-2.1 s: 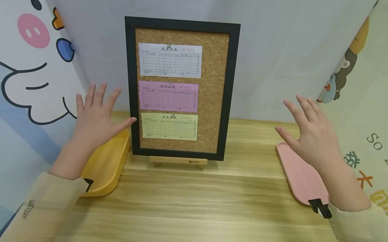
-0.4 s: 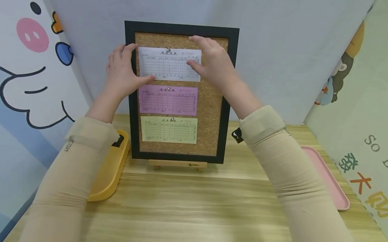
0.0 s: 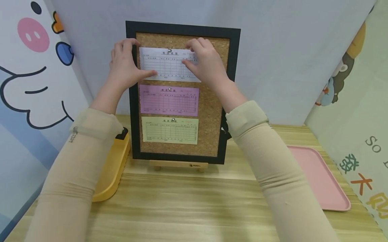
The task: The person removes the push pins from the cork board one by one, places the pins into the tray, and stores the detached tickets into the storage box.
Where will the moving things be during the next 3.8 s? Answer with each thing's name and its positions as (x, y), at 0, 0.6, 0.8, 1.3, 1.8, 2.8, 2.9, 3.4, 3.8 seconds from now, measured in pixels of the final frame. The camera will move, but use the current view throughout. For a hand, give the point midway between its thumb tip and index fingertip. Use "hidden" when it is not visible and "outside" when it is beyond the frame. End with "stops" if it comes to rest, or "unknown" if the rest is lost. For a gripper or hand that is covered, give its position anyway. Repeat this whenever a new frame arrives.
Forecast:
left hand: (148, 60) (149, 65) (149, 68) (145, 69) stops
right hand: (182, 58) (173, 55) stops

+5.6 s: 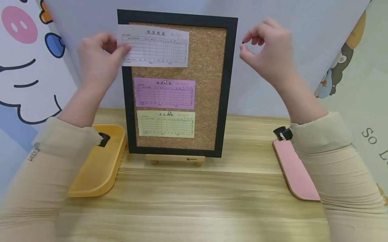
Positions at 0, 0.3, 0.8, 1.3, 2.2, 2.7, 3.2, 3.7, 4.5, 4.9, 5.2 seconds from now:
white paper ticket: (154, 46) (150, 50) (138, 67) (124, 92) (110, 130) (104, 144) (97, 155) (101, 161) (102, 164) (102, 165) (107, 163)
silver push pin: (242, 43) (264, 50) (298, 70) (313, 90) (310, 128) (305, 141) (299, 151) (296, 159) (296, 163) stops
left hand: (128, 52) (121, 50) (107, 59) (97, 75) (101, 108) (101, 120) (101, 132) (104, 139) (107, 145) (108, 145) (110, 140)
right hand: (240, 47) (261, 54) (295, 73) (307, 94) (302, 130) (297, 142) (291, 152) (288, 158) (288, 161) (289, 160) (292, 156)

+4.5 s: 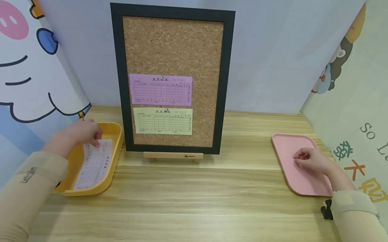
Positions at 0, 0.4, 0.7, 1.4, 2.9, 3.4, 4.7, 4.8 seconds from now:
white paper ticket: (95, 163) (95, 163) (113, 146) stops
left hand: (104, 143) (105, 143) (107, 138) (113, 121) (131, 97) (136, 92) (138, 84) (139, 84)
right hand: (286, 157) (288, 156) (291, 152) (289, 138) (238, 114) (214, 105) (170, 87) (170, 86)

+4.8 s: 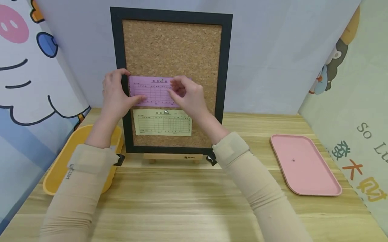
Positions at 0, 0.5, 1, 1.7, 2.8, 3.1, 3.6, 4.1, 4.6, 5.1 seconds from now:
right hand: (169, 88) (165, 85) (162, 84) stops

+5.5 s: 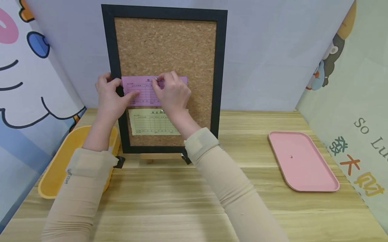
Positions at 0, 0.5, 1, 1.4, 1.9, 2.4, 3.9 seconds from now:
pink paper ticket: (155, 91) (155, 91) (154, 91) (154, 91) (148, 88) (149, 86) (124, 103)
silver push pin: (156, 79) (156, 80) (156, 78) (158, 77) (171, 73) (189, 70) (270, 90)
left hand: (134, 91) (133, 90) (133, 91) (132, 91) (126, 88) (127, 85) (106, 87)
right hand: (156, 82) (157, 82) (157, 82) (160, 80) (171, 77) (190, 74) (265, 94)

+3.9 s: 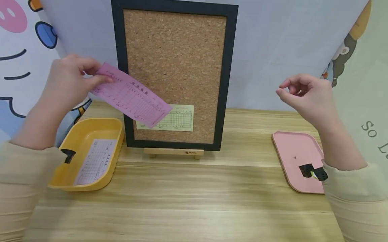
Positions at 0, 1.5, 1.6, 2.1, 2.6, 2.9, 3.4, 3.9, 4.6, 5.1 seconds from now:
pink paper ticket: (130, 96) (98, 130) (97, 133) (93, 145) (95, 153) (96, 155) (99, 158) stops
silver push pin: (278, 89) (300, 130) (300, 131) (296, 141) (294, 148) (293, 151) (292, 155) stops
left hand: (112, 79) (99, 109) (100, 111) (99, 124) (103, 133) (104, 136) (106, 137) (111, 133) (121, 116) (124, 110)
right hand: (273, 93) (292, 132) (292, 134) (288, 142) (286, 148) (285, 150) (284, 154) (283, 153) (287, 141) (285, 130)

